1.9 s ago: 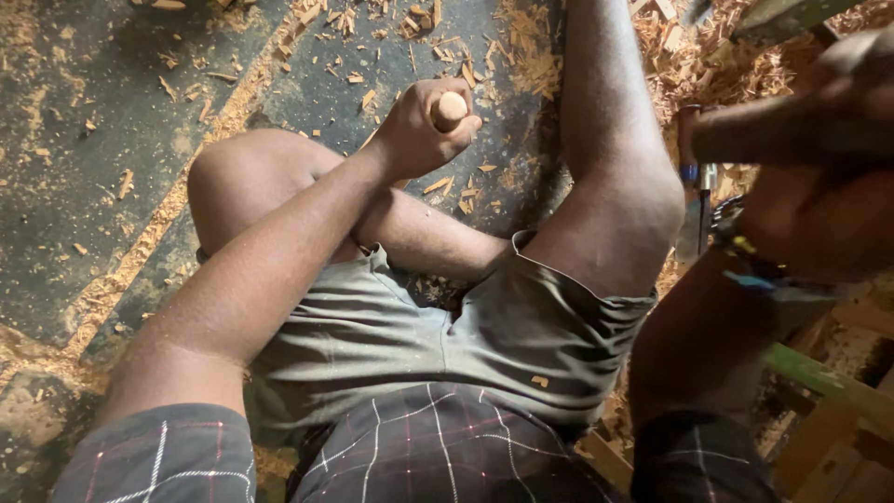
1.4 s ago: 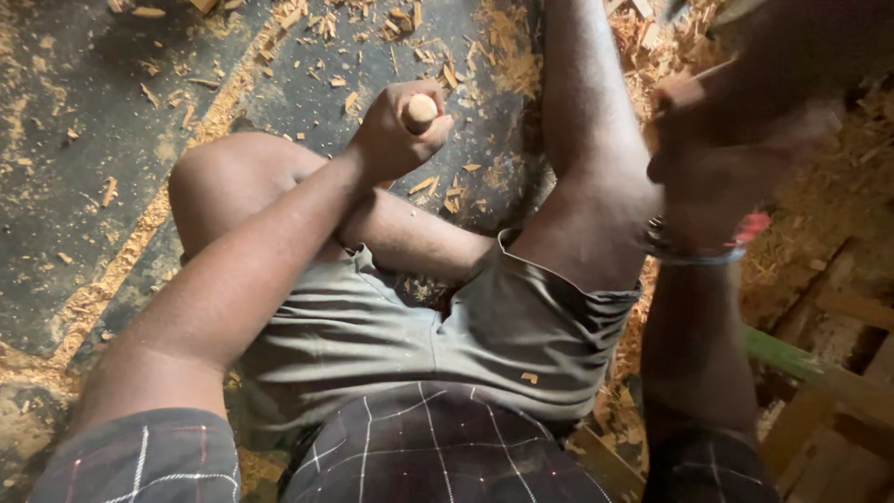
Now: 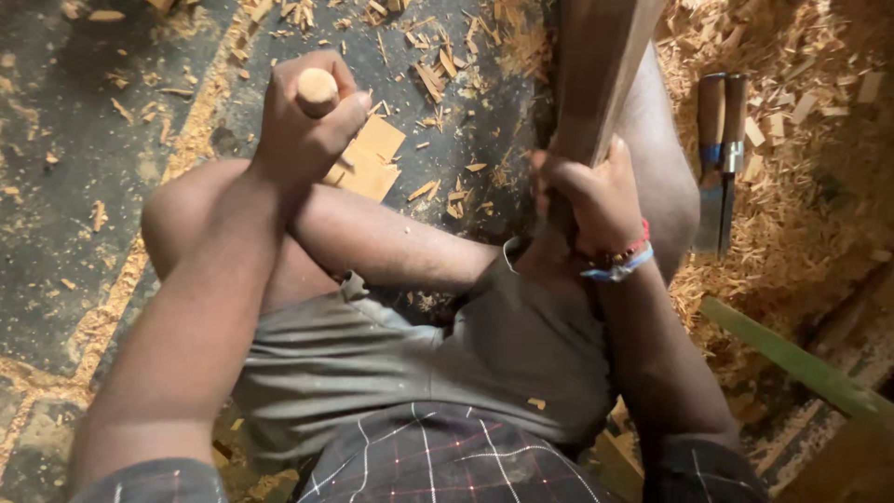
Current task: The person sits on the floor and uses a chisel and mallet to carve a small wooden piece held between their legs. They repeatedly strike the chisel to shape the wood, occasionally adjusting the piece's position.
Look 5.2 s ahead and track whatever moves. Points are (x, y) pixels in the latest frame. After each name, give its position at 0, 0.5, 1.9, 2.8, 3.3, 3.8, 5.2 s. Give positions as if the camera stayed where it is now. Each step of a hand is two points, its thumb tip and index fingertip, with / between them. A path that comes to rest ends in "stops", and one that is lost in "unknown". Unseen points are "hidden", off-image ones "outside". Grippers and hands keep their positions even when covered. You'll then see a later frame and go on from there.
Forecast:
wide chisel with wooden handle: (320, 103) (308, 98) (352, 117) (345, 110) (345, 114) (346, 120) (299, 97)
wooden club mallet: (598, 77) (566, 75) (534, 73) (807, 140) (450, 0) (530, 9) (563, 11)
left hand: (365, 104)/(346, 114) (354, 90)/(336, 105) (388, 116)/(366, 121) (378, 115)/(358, 119) (374, 119)/(357, 124) (376, 126)/(358, 128) (335, 77)/(323, 90)
right hand: (541, 161)/(544, 161) (532, 178)/(544, 179) (508, 177)/(519, 174) (610, 135)/(650, 104) (553, 123)/(584, 95) (534, 127)/(559, 115) (513, 159)/(525, 127)

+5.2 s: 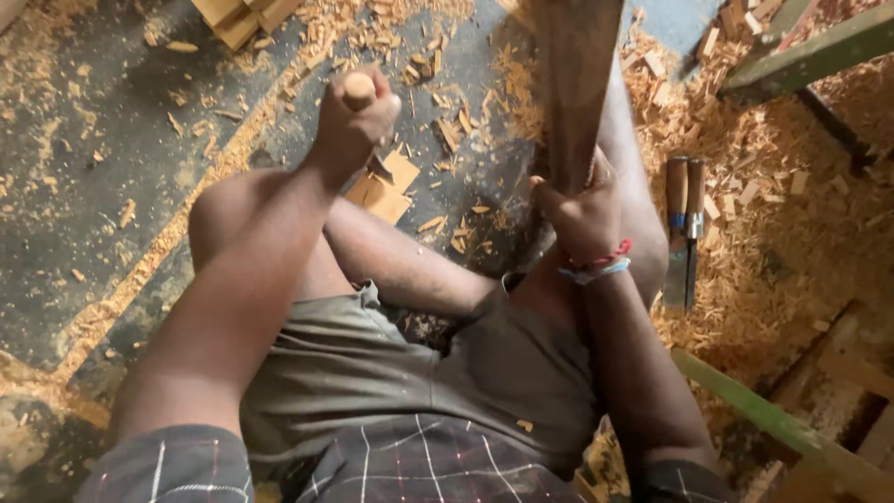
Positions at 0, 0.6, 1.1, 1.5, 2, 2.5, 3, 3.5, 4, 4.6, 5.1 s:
wide chisel with wooden handle: (365, 119) (389, 119) (397, 125) (399, 126) (397, 124) (426, 152) (427, 154) (420, 158) (372, 119) (420, 93) (432, 90)
wooden club mallet: (580, 77) (714, 94) (525, 80) (589, 86) (687, 104) (463, 114) (755, 121) (723, 118) (496, 103) (668, 88) (561, 48)
left hand: (396, 107)/(385, 115) (418, 126)/(404, 131) (422, 131)/(413, 132) (426, 134)/(413, 139) (425, 134)/(416, 140) (444, 153)/(430, 165) (454, 160)/(442, 159) (451, 157)/(440, 164) (405, 102)/(386, 115) (463, 87)/(448, 76) (457, 95)/(445, 85)
right hand: (533, 184)/(544, 158) (600, 140)/(613, 144) (562, 151)/(582, 138) (591, 160)/(602, 143) (580, 198)/(594, 199) (557, 189)/(584, 161) (610, 166)/(635, 158) (579, 181)/(594, 184) (515, 212)/(528, 185) (579, 170)/(607, 154) (544, 114)/(559, 98)

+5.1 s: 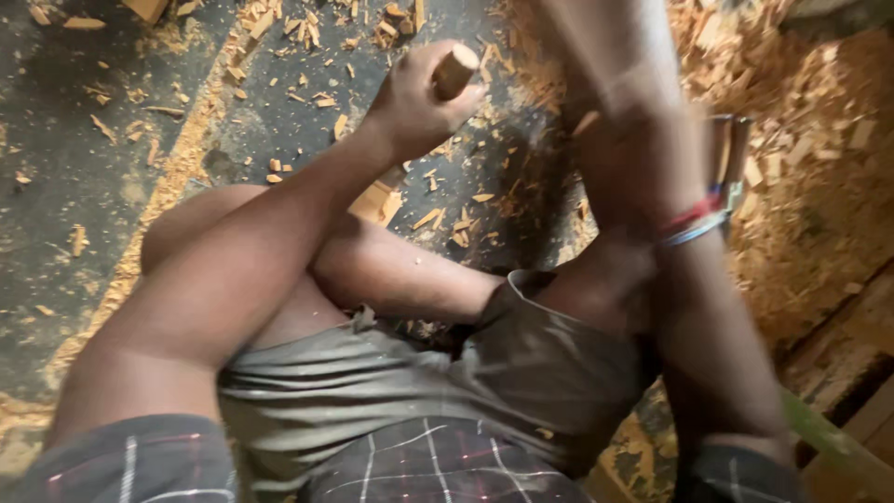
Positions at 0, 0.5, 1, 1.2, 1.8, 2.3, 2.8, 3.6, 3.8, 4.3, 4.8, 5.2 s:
wide chisel with wooden handle: (439, 89) (431, 101) (412, 116) (409, 115) (402, 95) (394, 97) (340, 179) (332, 151) (330, 144) (373, 176) (397, 192) hidden
wooden club mallet: (608, 49) (622, 57) (715, 54) (508, 85) (582, 75) (599, 93) (557, 112) (404, 176) (540, 130) (456, 128) (418, 138) (410, 165)
left hand: (470, 95)/(455, 81) (468, 101)/(451, 97) (455, 94)/(438, 94) (450, 87)/(434, 84) (441, 78)/(425, 70) (436, 84)/(419, 69) (389, 175)/(362, 177) (398, 165)/(378, 165) (395, 146)/(376, 157) (414, 165)/(401, 165) (429, 180)/(418, 183) (429, 197)/(425, 175)
right hand: (580, 132)/(602, 114) (607, 91)/(602, 107) (618, 96)/(638, 91) (567, 152)/(587, 133) (562, 147)/(592, 114) (560, 157)/(594, 131) (536, 180)/(571, 154) (538, 207)/(565, 213) (534, 232)/(572, 214) (556, 223)/(580, 213) (550, 207)/(587, 212) (552, 203)/(567, 207)

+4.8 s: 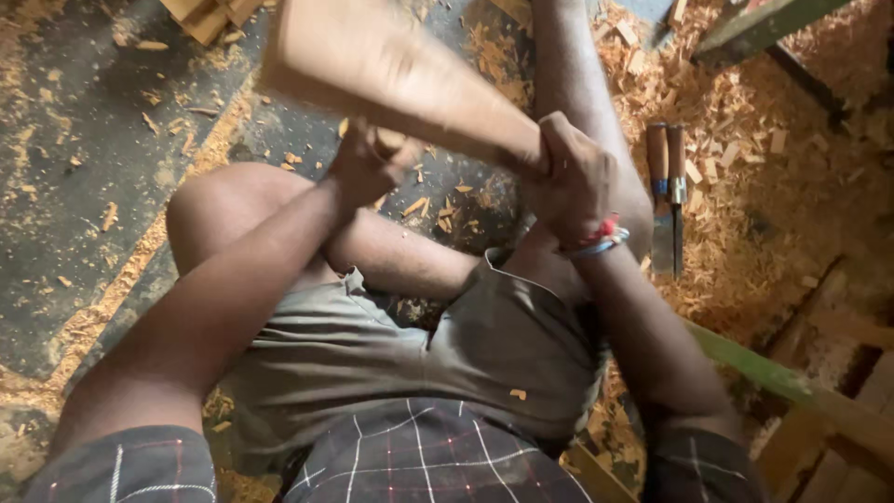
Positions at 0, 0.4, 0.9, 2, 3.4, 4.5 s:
wide chisel with wooden handle: (387, 142) hidden hidden (421, 155) (357, 50) (402, 110)
wooden club mallet: (405, 87) (398, 116) (528, 94) (519, 114) (500, 104) (507, 122)
small wooden piece with tenon: (371, 181) (374, 176) (377, 171) (397, 194) (395, 185) (395, 185)
left hand: (414, 132)/(405, 137) (414, 144)/(411, 126) (380, 167)/(380, 141) (402, 195)/(414, 173) (403, 50)/(381, 52) (443, 88)/(420, 102)
right hand: (513, 149)/(542, 148) (516, 153)/(527, 151) (503, 175)/(511, 190) (500, 165)/(507, 186) (504, 177)/(505, 177) (515, 196)/(514, 172)

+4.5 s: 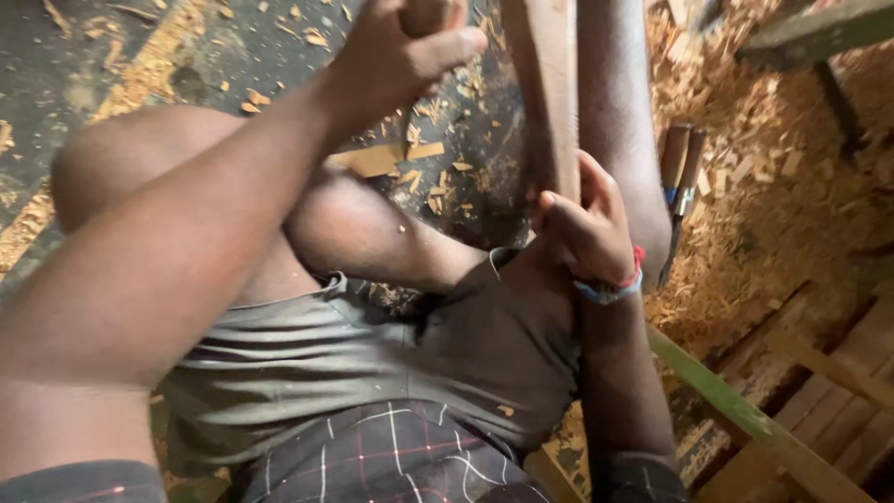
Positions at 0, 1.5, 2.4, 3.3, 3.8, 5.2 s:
wide chisel with wooden handle: (418, 67) (453, 109) hidden (441, 88) (427, 54) hidden
wooden club mallet: (548, 98) (550, 84) (504, 94) (581, 129) (603, 135) (510, 68)
small wooden piece with tenon: (374, 161) (374, 161) (374, 161) (374, 161) (374, 161) (470, 80)
left hand: (478, 46)/(443, 60) (478, 132)/(470, 120) (484, 123)/(503, 83) (496, 121)/(489, 100) (482, 33)/(470, 28) (504, 43)/outside
right hand: (542, 197)/(544, 162) (591, 228)/(631, 233) (644, 226)/(668, 220) (579, 228)/(613, 207) (564, 172)/(566, 171) (496, 154)/(535, 114)

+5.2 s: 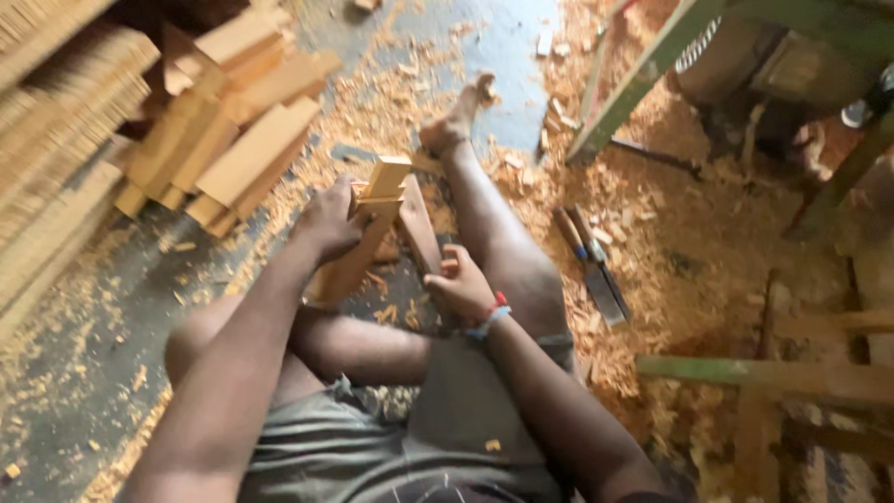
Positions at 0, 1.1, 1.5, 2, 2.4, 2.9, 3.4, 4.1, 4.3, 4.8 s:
wide chisel with wooden handle: hidden (353, 247) (353, 247) (353, 247) (353, 247) (353, 247) (353, 247) (364, 246) (356, 229) (379, 225)
wooden club mallet: (419, 231) (425, 235) (425, 235) (425, 235) (425, 235) (425, 235) (425, 235) (423, 221) (419, 217) (450, 193)
small wooden piece with tenon: (358, 235) (357, 246) (357, 212) (332, 223) (315, 212) (347, 281) (401, 294) (361, 297) stops
left hand: (372, 214)/(358, 187) (316, 210)/(360, 203) (374, 221)/(365, 203) (340, 213)/(347, 193) (293, 157)/(340, 183) (337, 295)/(336, 286) (389, 321)/(387, 306) (376, 251)/(382, 233) (370, 232)/(374, 211) (397, 231)/(384, 227)
right hand: (427, 278)/(445, 246) (374, 333)/(381, 252) (389, 293)/(399, 230) (441, 258)/(443, 249) (444, 253)/(440, 248) (451, 255)/(447, 250) (442, 260)/(443, 253) (435, 282)/(458, 257) (441, 280)/(458, 257) (455, 230)/(456, 244)

